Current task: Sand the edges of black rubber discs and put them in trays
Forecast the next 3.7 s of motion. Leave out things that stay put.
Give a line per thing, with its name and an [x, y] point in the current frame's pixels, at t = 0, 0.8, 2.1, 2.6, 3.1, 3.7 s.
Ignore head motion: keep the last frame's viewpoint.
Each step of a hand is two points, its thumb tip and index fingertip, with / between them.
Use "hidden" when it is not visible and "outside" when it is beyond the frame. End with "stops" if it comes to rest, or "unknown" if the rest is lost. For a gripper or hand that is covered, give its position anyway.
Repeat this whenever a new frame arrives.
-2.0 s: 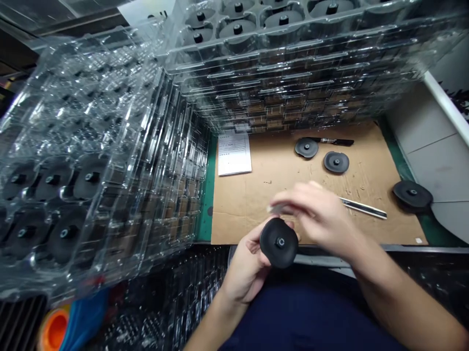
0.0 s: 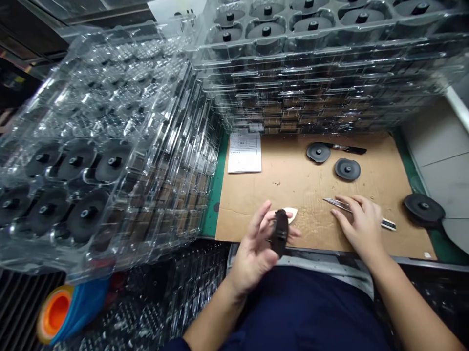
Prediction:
black rubber disc: [280, 233] [267, 216] [272, 215] [307, 234] [317, 252] [314, 247]
utility knife: [361, 214] [317, 228] [363, 218] [358, 215] stops
left hand: [278, 255]/[269, 203] [282, 234]/[245, 200] [284, 234]/[247, 193] [312, 252]/[289, 187] [327, 277]/[311, 202] [319, 275]/[308, 199]
right hand: [337, 209]/[337, 200] [310, 232]/[301, 220] [337, 208]/[335, 202] [337, 237]/[324, 212] [336, 261]/[315, 237] [351, 246]/[347, 241]

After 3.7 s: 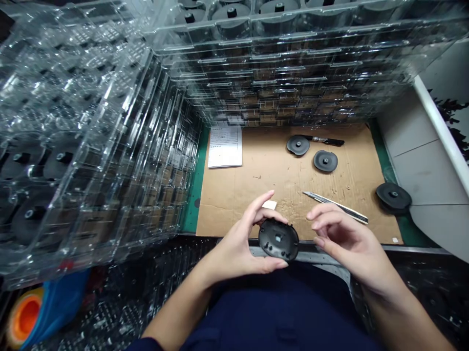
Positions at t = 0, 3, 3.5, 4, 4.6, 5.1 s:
black rubber disc: hidden hidden hidden [414, 126] [231, 210] [232, 195]
cream sanding pad: [270, 206] [270, 206] [270, 206] [270, 206] [270, 206] [254, 189]
left hand: [283, 266]/[274, 192] [247, 293]/[264, 290] unknown

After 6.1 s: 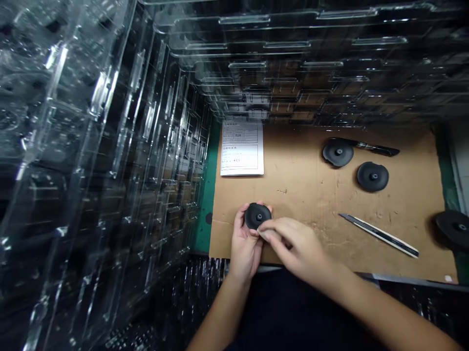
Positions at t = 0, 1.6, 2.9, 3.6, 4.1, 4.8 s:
black rubber disc: [258, 216] [325, 303] [307, 267] [309, 295] [310, 318] [325, 337]
cream sanding pad: [264, 234] hidden [312, 312] outside [343, 252] [330, 341]
left hand: [257, 227]/[248, 205] [329, 332]/[315, 257] [316, 320]/[299, 237] unknown
right hand: [274, 218]/[265, 216] [363, 310]/[326, 307] [348, 330]/[326, 304] outside [352, 257]/[330, 245] [378, 341]/[354, 338]

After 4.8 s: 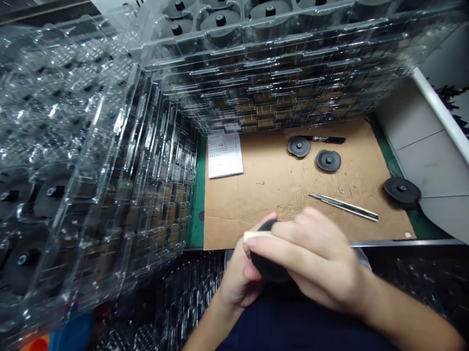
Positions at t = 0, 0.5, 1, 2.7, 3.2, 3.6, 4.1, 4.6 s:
black rubber disc: [270, 255] [256, 240] [260, 245] [264, 243] [265, 236] [263, 226] [269, 251] [261, 234]
cream sanding pad: [256, 236] [298, 205] [246, 223] [260, 207] [289, 199] [241, 222] [301, 197] [268, 247]
left hand: [254, 259]/[269, 215] [240, 262]/[253, 212] [246, 252]/[253, 211] [244, 260]/[264, 220] [247, 249]/[263, 216] [263, 256]/[259, 212] [245, 268]/[269, 221] [259, 250]/[254, 210]
right hand: [291, 239]/[268, 231] [304, 211]/[291, 200] [277, 224]/[257, 213] [275, 220]/[257, 214] [287, 217]/[275, 198] [269, 257]/[248, 240] [306, 203]/[296, 191] [289, 255]/[270, 247]

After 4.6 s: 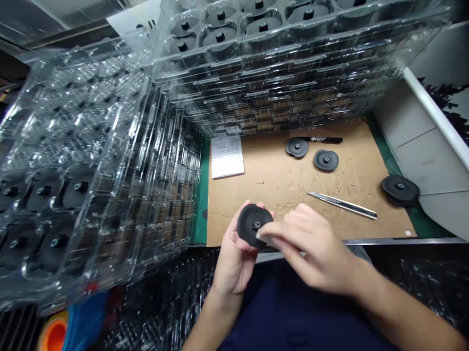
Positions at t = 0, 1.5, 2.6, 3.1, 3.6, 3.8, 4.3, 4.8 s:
black rubber disc: [256, 225] [269, 228] outside outside hidden hidden hidden hidden
black rubber disc: hidden hidden outside outside outside hidden [344, 194] [260, 253]
cream sanding pad: [262, 237] [278, 209] stops
left hand: [252, 238]/[250, 205] [282, 249]/[254, 205] outside outside unknown
right hand: [280, 243]/[263, 236] [294, 234]/[281, 219] unknown

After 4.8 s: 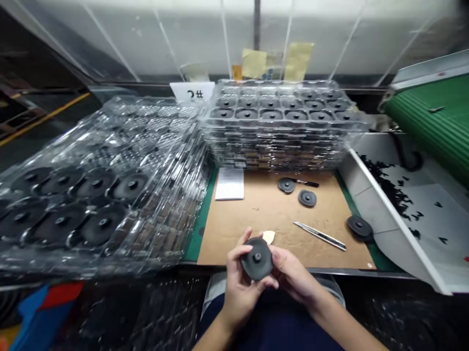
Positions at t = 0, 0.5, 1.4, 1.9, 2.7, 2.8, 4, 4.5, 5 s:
black rubber disc: [256, 258] [245, 245] [236, 233] [236, 229] [237, 230] [238, 230] [252, 237] [270, 241] [270, 243]
cream sanding pad: [268, 237] [268, 237] [266, 239] [265, 240] [242, 222] [241, 233] [253, 240] [277, 226] [271, 211]
left hand: [270, 281]/[250, 250] [233, 250]/[244, 228] [229, 237]/[228, 222] [230, 229]/[229, 219] [236, 229]/[231, 220] [236, 229]/[231, 220] [257, 237]/[251, 218] [271, 243]/[266, 223] [270, 244]/[270, 228]
right hand: [272, 250]/[253, 257] [253, 230]/[252, 251] [260, 246]/[255, 233] [265, 243]/[262, 233] [246, 224]/[241, 226] [245, 224]/[241, 227] [257, 234]/[247, 232] [279, 234]/[270, 230] [281, 217]/[271, 214]

